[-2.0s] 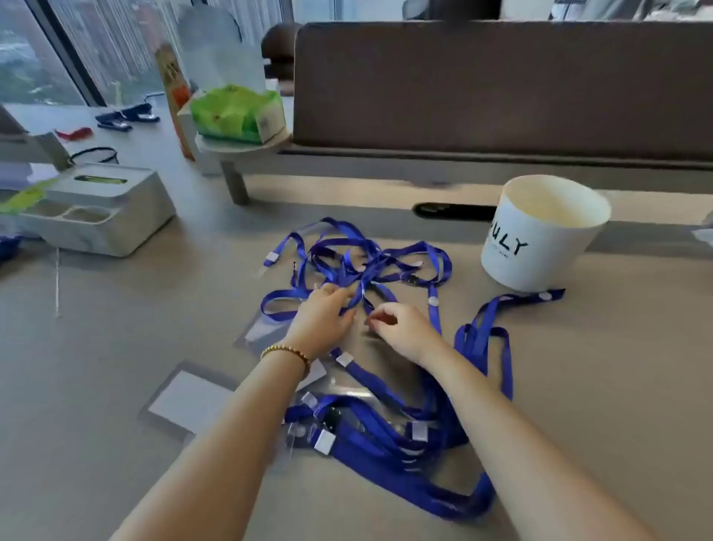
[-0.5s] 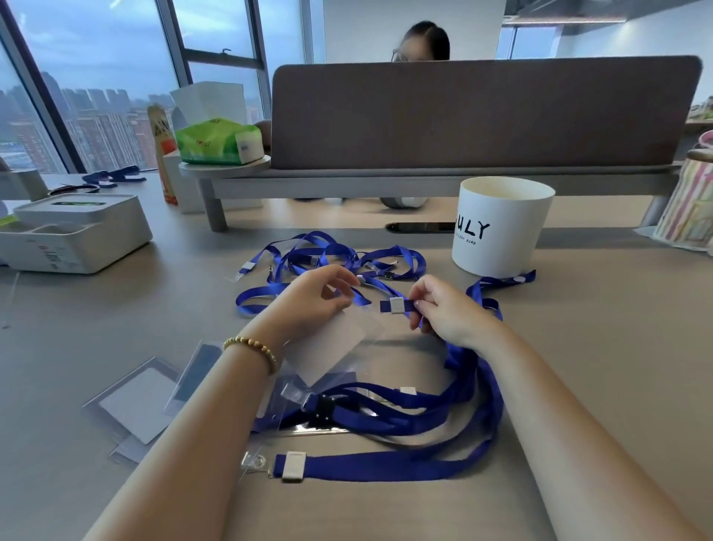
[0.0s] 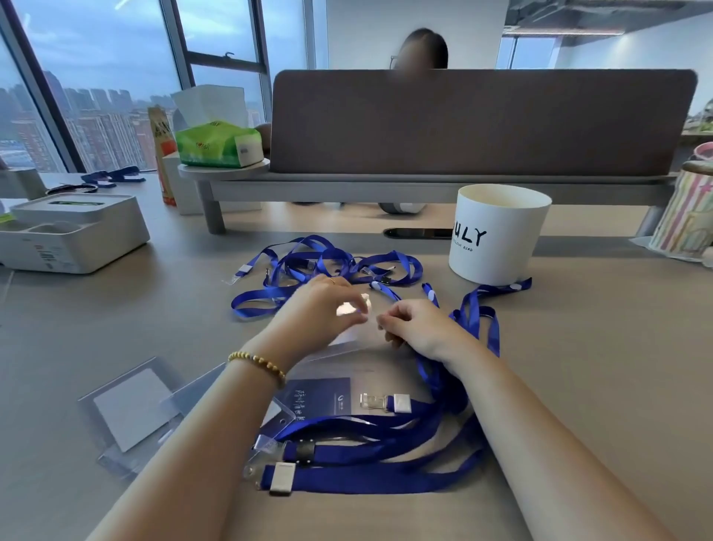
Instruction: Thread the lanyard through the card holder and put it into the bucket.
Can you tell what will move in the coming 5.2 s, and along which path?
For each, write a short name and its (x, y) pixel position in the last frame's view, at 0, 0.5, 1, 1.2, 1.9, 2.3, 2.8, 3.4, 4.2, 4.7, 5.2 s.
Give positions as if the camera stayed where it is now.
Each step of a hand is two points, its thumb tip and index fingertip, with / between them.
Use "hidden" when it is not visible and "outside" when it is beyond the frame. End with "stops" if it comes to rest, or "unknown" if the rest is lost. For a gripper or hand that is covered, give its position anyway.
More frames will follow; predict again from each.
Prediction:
blue lanyard with white clasp: (429, 359) (432, 360) (435, 368) (434, 370) (436, 376) (435, 379) (430, 369) (426, 368) (408, 326) (397, 309) (409, 247)
clear card holder with white card: (340, 329) (336, 348) (306, 333) (304, 335) (303, 336) (306, 338) (336, 325) (338, 337) (321, 345) stops
left hand: (366, 313)/(368, 305) (371, 332)/(370, 327) (380, 329)/(381, 326) (380, 326)/(378, 326) (373, 325)/(375, 320) (366, 321)/(374, 321) (370, 354)/(359, 317) (373, 350)/(366, 308) (416, 330)/(405, 302) (354, 269)/(366, 264) (387, 214)/(404, 211)
right hand: (374, 315)/(377, 329) (377, 328)/(374, 334) (378, 330)/(372, 336) (380, 328)/(372, 335) (381, 329)/(371, 336) (380, 328)/(371, 336) (379, 327)/(377, 334) (380, 318)/(381, 324) (422, 253)/(419, 249) (454, 272)/(435, 257) (407, 278)/(413, 290)

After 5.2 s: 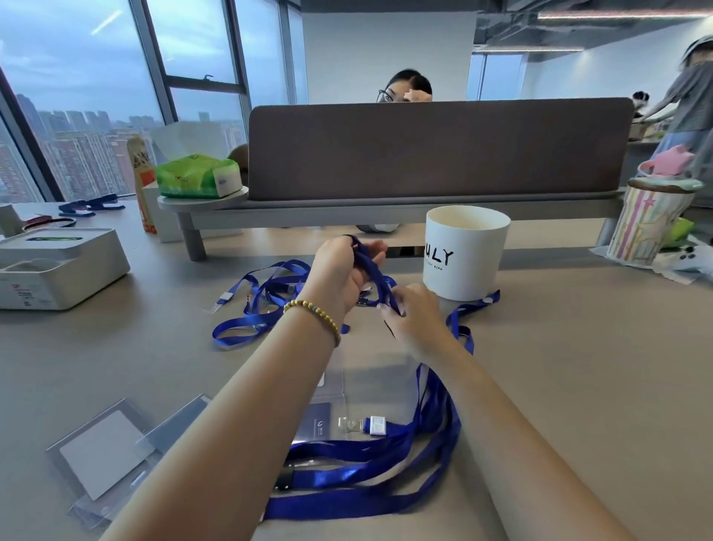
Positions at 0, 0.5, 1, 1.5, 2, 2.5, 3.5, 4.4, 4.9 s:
blue lanyard with white clasp: (377, 274) (448, 171) hidden hidden hidden hidden hidden hidden hidden
blue lanyard with white clasp and round sticker: hidden hidden hidden (339, 302) (316, 291) (331, 301) (343, 342) (370, 370) (374, 372)
left hand: (356, 243)/(371, 241) (419, 169)/(426, 163) (451, 201)/(454, 201) (306, 294)/(319, 286) (288, 315)/(290, 296) (288, 300)/(296, 293) (323, 307)/(321, 305) (334, 321)/(331, 313) (335, 332)/(329, 311)
right hand: (378, 301)/(383, 314) (475, 190)/(476, 175) (488, 214)/(470, 200) (362, 290)/(353, 285) (353, 296)/(341, 299) (385, 304)/(374, 305) (339, 324)/(335, 311) (346, 311)/(339, 305) (366, 315)/(365, 322)

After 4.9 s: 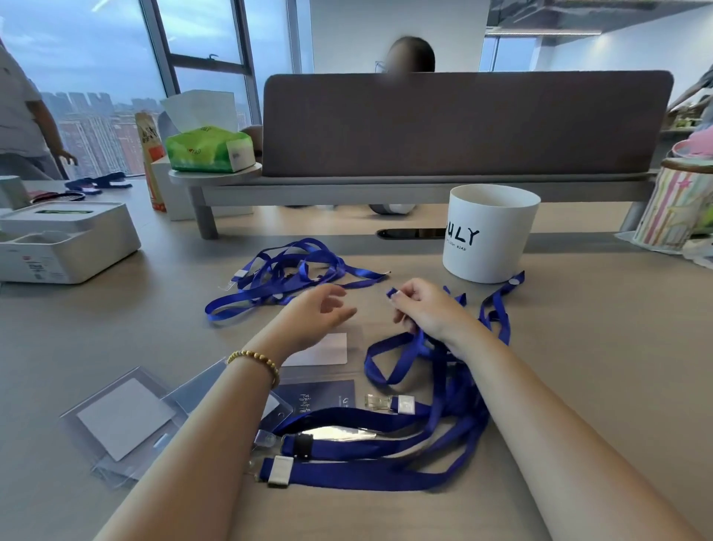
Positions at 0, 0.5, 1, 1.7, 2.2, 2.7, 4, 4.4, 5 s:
clear card holder with white card: (317, 350) (330, 347) (333, 344) (327, 345) (339, 329) (337, 325) (317, 341) (332, 336) (332, 338)
blue lanyard with white clasp and round sticker: (399, 351) (388, 353) (391, 352) (407, 343) (396, 348) (380, 354) (397, 356) (395, 358) (393, 366)
left hand: (359, 310)/(350, 289) (357, 326)/(339, 316) (339, 314)/(344, 298) (341, 367)/(334, 315) (349, 341)/(335, 331) (333, 322)/(337, 303) (326, 300)/(325, 298) (349, 293)/(342, 303) (351, 297)/(343, 304)
right hand: (391, 293)/(390, 300) (393, 301)/(388, 305) (403, 302)/(395, 306) (453, 286)/(450, 289) (411, 288)/(412, 295) (386, 288)/(383, 291) (400, 292)/(397, 314) (390, 302)/(385, 320) (376, 315)/(378, 334)

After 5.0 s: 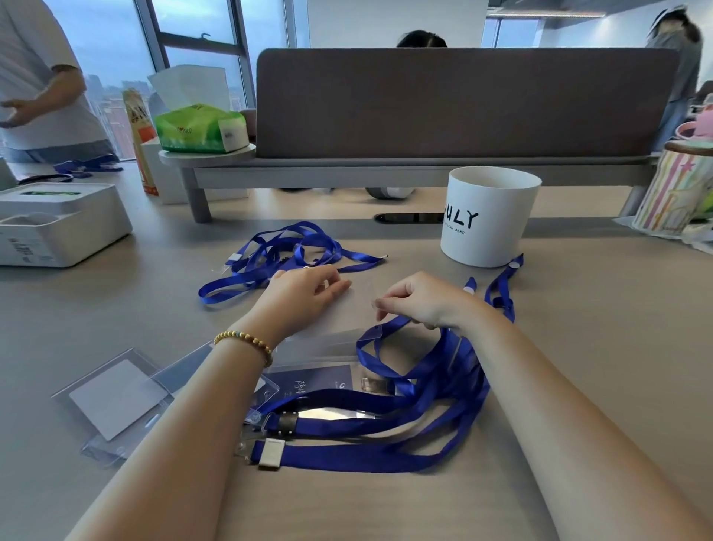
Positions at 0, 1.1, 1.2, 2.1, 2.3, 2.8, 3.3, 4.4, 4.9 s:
clear card holder with white card: (329, 320) (321, 329) (321, 329) (308, 344) (308, 347) (312, 348) (327, 328) (461, 193) (423, 272)
blue lanyard with white clasp and round sticker: (390, 348) (392, 352) (392, 352) (386, 352) (386, 354) (385, 356) (391, 344) (606, 187) (569, 285)
left hand: (347, 279)/(340, 286) (367, 300)/(350, 284) (364, 297)/(350, 281) (357, 304)/(359, 305) (356, 306)/(356, 309) (358, 306)/(358, 308) (357, 289)/(336, 292) (488, 122)/(478, 171) (454, 243)/(428, 271)
right hand: (373, 297)/(375, 317) (361, 307)/(365, 310) (361, 303)/(363, 305) (356, 301)/(355, 303) (356, 300)/(353, 303) (358, 302)/(355, 305) (379, 276)/(377, 281) (692, 185)/(686, 181) (675, 288)/(678, 270)

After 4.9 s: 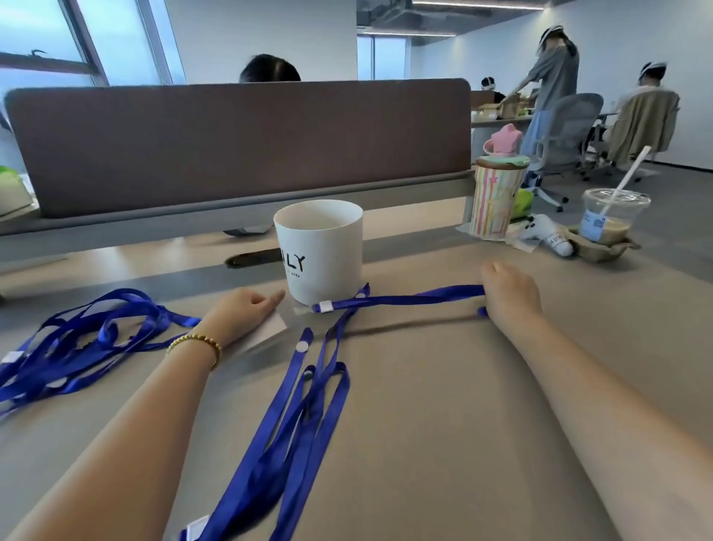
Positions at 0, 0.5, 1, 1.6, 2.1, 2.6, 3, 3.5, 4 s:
clear card holder with white card: (258, 328) (278, 328) (256, 335) (269, 338) (260, 341) stops
blue lanyard with white clasp and round sticker: (429, 296) (445, 294) (442, 299) (448, 295) (430, 293) stops
blue lanyard with black buckle: (209, 540) (209, 540) (209, 540) (209, 540) (209, 540) (209, 540) outside (180, 506) (178, 507)
left hand: (286, 290)/(264, 325) (292, 296)/(283, 300) (309, 316)/(303, 313) (259, 337)/(256, 320) (87, 420)/(100, 389) (52, 389)/(47, 371) (8, 390)/(20, 381) (62, 444)/(86, 424) (27, 446)/(34, 418)
right hand: (490, 297)/(490, 280) (508, 295)/(512, 278) (436, 297)/(450, 293) (378, 327)/(371, 305) (128, 441)/(132, 435) (101, 418)/(116, 411) outside (67, 442)/(70, 451) outside/(56, 480)

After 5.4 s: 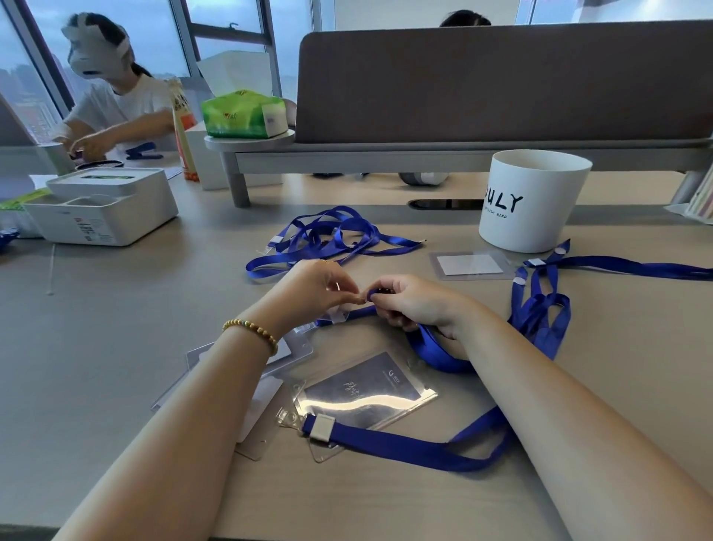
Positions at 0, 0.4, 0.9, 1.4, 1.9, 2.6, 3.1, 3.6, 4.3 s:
blue lanyard with black buckle: (435, 351) (434, 351) (432, 355) (432, 355) (433, 357) (440, 350) (433, 343) (446, 294) (475, 206)
clear bluish card holder with white card: (312, 312) (306, 294) (298, 294) (297, 295) (332, 279) (346, 289) (326, 306) (295, 313) hidden
left hand: (360, 296)/(360, 288) (365, 290)/(369, 286) (358, 288)/(361, 287) (355, 288)/(360, 288) (360, 286)/(357, 273) (359, 251)/(357, 273) (339, 273)/(332, 284) (461, 291)/(450, 271) (465, 155)/(476, 150)
right hand: (371, 294)/(359, 301) (365, 292)/(364, 306) (358, 288)/(355, 298) (368, 288)/(357, 298) (382, 290)/(364, 297) (371, 277)/(364, 291) (411, 257)/(393, 260) (472, 191)/(468, 189) (467, 225)/(466, 234)

